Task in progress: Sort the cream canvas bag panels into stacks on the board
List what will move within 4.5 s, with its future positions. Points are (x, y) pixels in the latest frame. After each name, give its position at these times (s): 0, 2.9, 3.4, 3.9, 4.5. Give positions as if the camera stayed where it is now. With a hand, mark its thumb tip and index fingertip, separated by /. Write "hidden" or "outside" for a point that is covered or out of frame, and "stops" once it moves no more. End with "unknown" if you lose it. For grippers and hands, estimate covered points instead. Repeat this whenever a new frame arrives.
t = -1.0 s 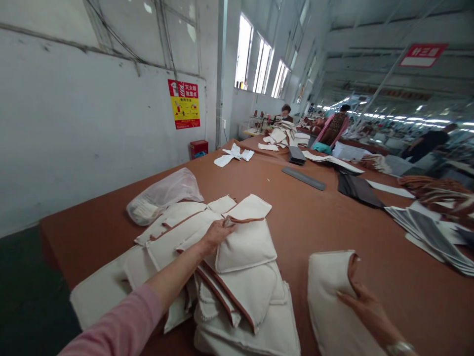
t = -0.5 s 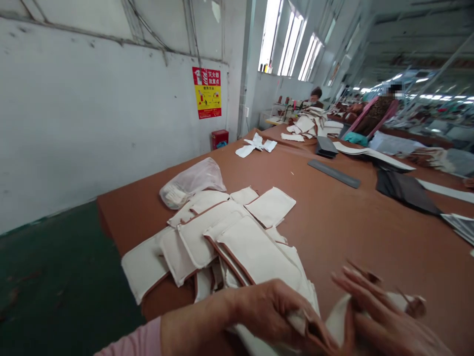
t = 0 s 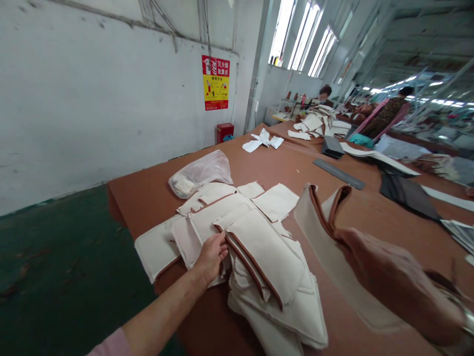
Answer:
cream canvas panel with brown trim: hidden hidden (354, 314) (296, 269) (274, 251)
cream canvas panel with brown trim: hidden hidden (303, 301) (303, 301) (292, 295)

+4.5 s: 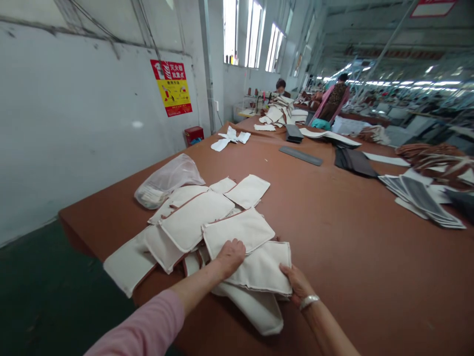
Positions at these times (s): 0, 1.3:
cream canvas panel with brown trim: (238, 232) (204, 330)
cream canvas panel with brown trim: (256, 309) (249, 294)
left hand: (243, 255)/(243, 252) (220, 348)/(218, 346)
right hand: (278, 264)/(278, 262) (264, 275)/(271, 260)

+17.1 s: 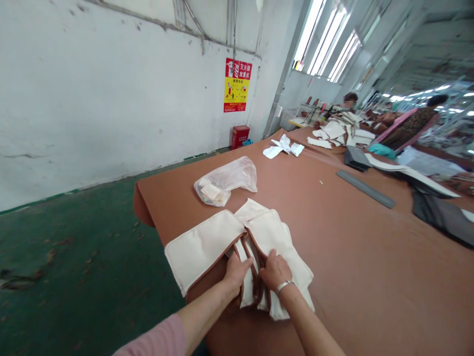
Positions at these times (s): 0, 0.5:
cream canvas panel with brown trim: (281, 252) (336, 312)
bunch of cream canvas panels: (247, 272) (277, 282)
left hand: (252, 260)/(249, 250) (296, 294)/(303, 276)
right hand: (264, 268)/(271, 256) (342, 298)/(331, 287)

